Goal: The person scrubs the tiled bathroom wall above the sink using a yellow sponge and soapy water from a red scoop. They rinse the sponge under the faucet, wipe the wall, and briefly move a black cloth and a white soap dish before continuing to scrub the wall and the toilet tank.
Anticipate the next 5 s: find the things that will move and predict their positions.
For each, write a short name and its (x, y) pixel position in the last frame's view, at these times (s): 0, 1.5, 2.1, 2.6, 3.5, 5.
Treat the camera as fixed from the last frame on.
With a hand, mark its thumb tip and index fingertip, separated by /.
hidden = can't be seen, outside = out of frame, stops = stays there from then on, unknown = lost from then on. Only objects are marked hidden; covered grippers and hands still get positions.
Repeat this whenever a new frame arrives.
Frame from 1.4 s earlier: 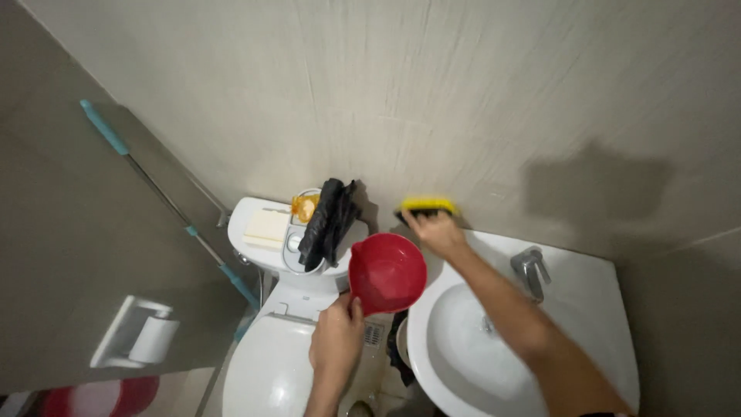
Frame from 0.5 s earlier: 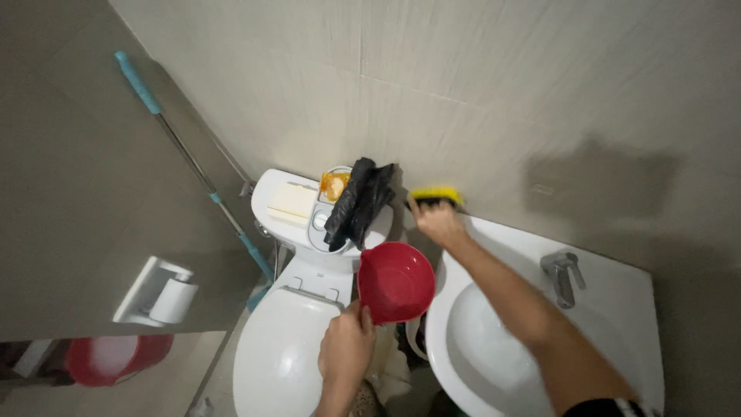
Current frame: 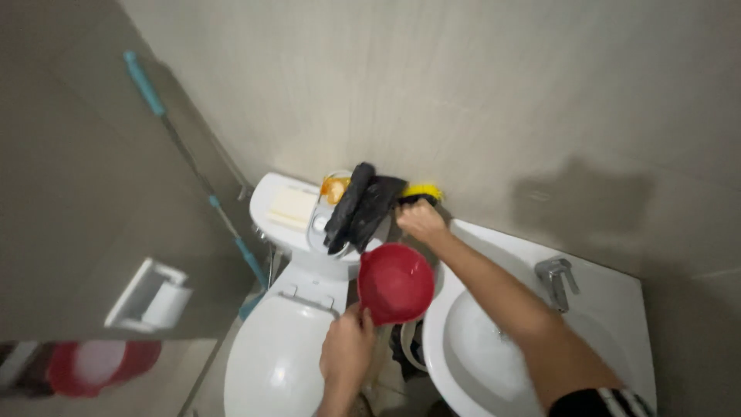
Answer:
red plastic water scoop: (396, 284) (416, 270) (497, 298) (517, 335) (503, 331) (503, 331)
yellow and black scrub brush: (420, 196) (461, 211) (518, 256) (523, 343) (506, 332) (506, 332)
white holder with black plastic bags: (347, 212) (347, 212) (347, 212) (347, 212) (347, 212) (395, 238)
left hand: (366, 310)/(364, 305) (390, 298)/(385, 295) (476, 317)/(467, 308) (501, 352)/(500, 347) (372, 283)/(363, 279) (366, 246)/(342, 224)
right hand: (407, 213)/(399, 199) (459, 223)/(452, 203) (537, 261)/(538, 237) (543, 342)/(540, 328) (405, 291)/(398, 280) (423, 267)/(423, 269)

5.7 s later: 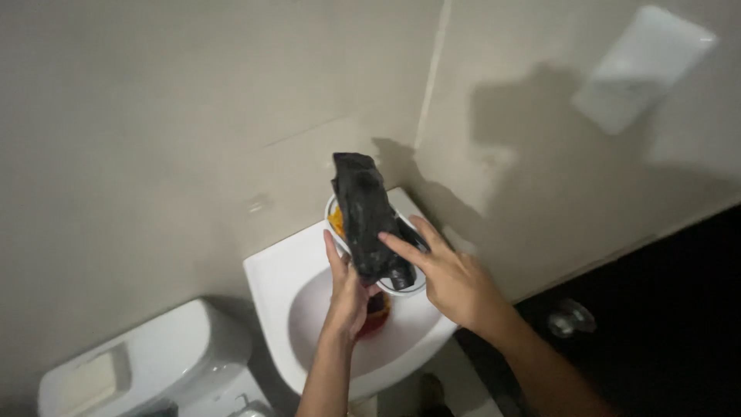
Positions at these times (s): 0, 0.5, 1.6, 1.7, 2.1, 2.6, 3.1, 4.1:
white holder with black plastic bags: (370, 232) (468, 189) (498, 168) (498, 165) (493, 167) (494, 185) stops
cream soap dish box: (90, 382) (90, 382) (90, 382) (90, 382) (90, 382) (90, 382) (90, 382) (110, 392)
left hand: (363, 254)/(324, 234) (454, 205)/(409, 195) (475, 175)/(441, 166) (476, 180)/(441, 169) (477, 182)/(438, 173) (472, 179)/(424, 173) (347, 255)/(335, 247) outside
right hand: (433, 270)/(386, 231) (519, 248)/(504, 191) (523, 218)/(539, 160) (522, 219)/(539, 161) (517, 218)/(531, 164) (525, 210)/(560, 146) (389, 269)/(377, 257) (116, 408)/(125, 381)

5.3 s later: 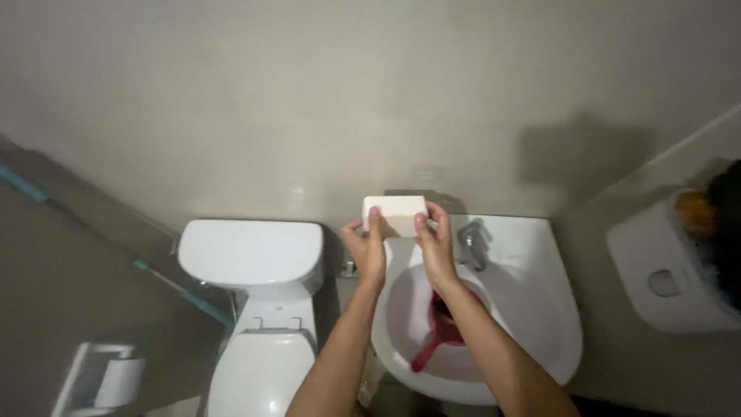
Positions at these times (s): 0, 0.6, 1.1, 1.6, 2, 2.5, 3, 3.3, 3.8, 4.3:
red plastic water scoop: (449, 319) (449, 319) (449, 319) (449, 319) (449, 319) (449, 319) (449, 319) (449, 319) (442, 313) (439, 302)
yellow and black scrub brush: (447, 310) (447, 310) (447, 310) (447, 310) (447, 310) (447, 310) (447, 310) (447, 310) (436, 317) (465, 317)
cream soap dish box: (395, 215) (422, 185) (417, 187) (414, 185) (415, 181) (415, 186) (415, 190) (408, 185) stops
left hand: (370, 213)/(361, 220) (405, 176)/(397, 187) (399, 178)/(392, 187) (396, 176)/(390, 187) (397, 173)/(388, 185) (398, 179)/(391, 187) (401, 191)/(385, 194) (431, 289)/(410, 277) (437, 339)/(423, 332) (422, 349)/(419, 310)
right hand: (419, 213)/(422, 204) (457, 185)/(457, 169) (449, 188)/(448, 175) (444, 186)/(447, 170) (448, 180)/(453, 167) (446, 184)/(450, 171) (449, 193)/(451, 176) (454, 284)/(447, 277) (454, 322)/(437, 308) (474, 324)/(461, 306)

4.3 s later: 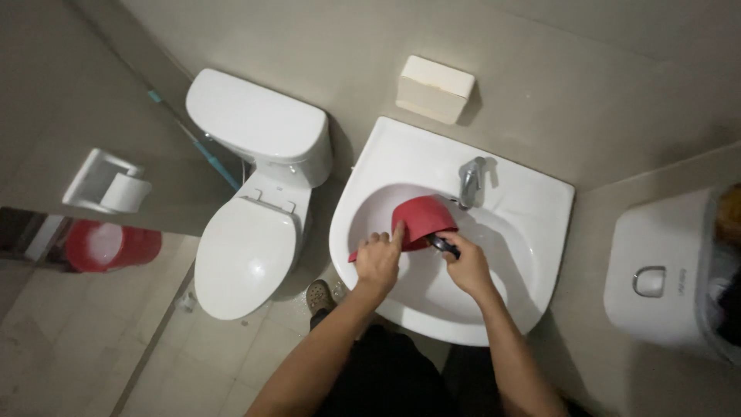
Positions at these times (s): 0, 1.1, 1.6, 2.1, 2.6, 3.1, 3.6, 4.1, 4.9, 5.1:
red plastic water scoop: (423, 221) (325, 199) (36, 314) outside outside outside (20, 213) (20, 202) hidden hidden
yellow and black scrub brush: (443, 244) (383, 219) (104, 267) outside outside (3, 222) (19, 227) (28, 223) (55, 240) (26, 259)
left hand: (386, 256)/(398, 221) (333, 243)/(319, 224) (121, 320)/(130, 320) outside (5, 333)/(12, 334) (55, 252)/(48, 249) (67, 223)/(72, 225) (74, 213)/(76, 215) unknown
right hand: (447, 252)/(441, 232) (397, 242)/(393, 219) (156, 271)/(142, 246) outside (28, 287)/(32, 266) (37, 229)/(35, 214) (47, 238)/(47, 222) (57, 234)/(59, 218) (86, 243)/(87, 228) (55, 260)/(63, 244)

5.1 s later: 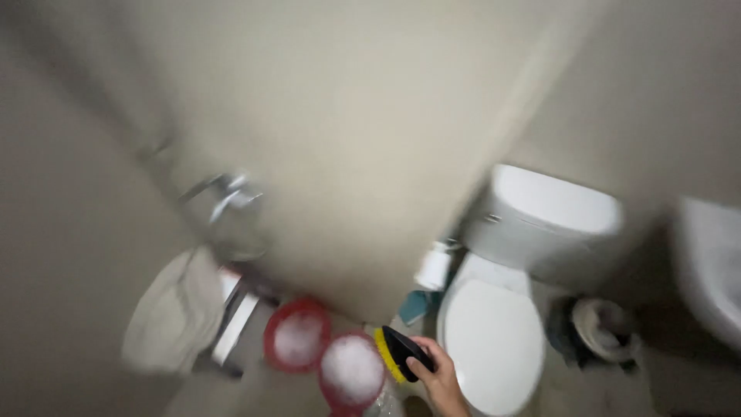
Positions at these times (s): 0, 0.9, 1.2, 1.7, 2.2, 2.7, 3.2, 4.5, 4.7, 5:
yellow and black scrub brush: (401, 353) outside outside outside outside outside outside outside outside outside
right hand: (409, 360)/(410, 343) outside outside outside outside outside outside outside outside outside

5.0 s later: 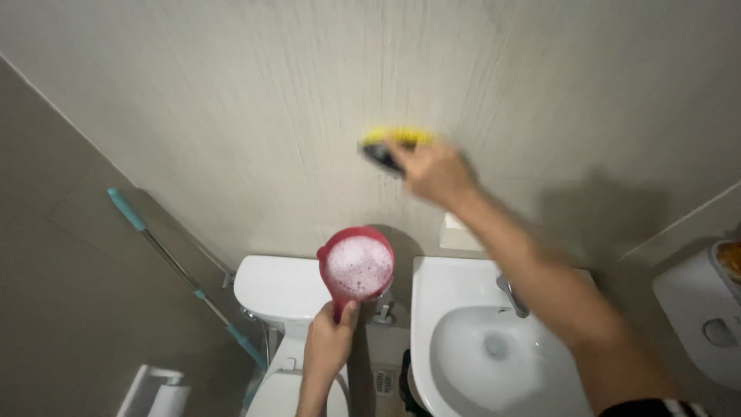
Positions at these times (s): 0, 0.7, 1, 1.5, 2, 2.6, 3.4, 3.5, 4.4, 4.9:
red plastic water scoop: (357, 265) (355, 293) (342, 298) (330, 308) (330, 306) (321, 305) (341, 285) (346, 284) (350, 279) (350, 279)
yellow and black scrub brush: (394, 148) (400, 239) (387, 117) (386, 246) (391, 121) (384, 254) (402, 277) (405, 285) (396, 270) (406, 271)
left hand: (351, 300)/(348, 311) (348, 334)/(342, 338) (336, 338)/(331, 345) (325, 346)/(320, 352) (326, 348)/(323, 354) (313, 343)/(312, 350) (333, 323)/(323, 331) (338, 327)/(321, 328) (391, 305)/(396, 304) (398, 271)/(414, 270)
right hand: (413, 158)/(390, 132) (408, 250)/(387, 237) (389, 120)/(390, 125) (391, 260)/(369, 249) (371, 154)/(376, 143) (391, 270)/(370, 263) (397, 299)/(394, 293) (392, 300)/(386, 292) (398, 293)/(400, 290) (418, 287)/(402, 281)

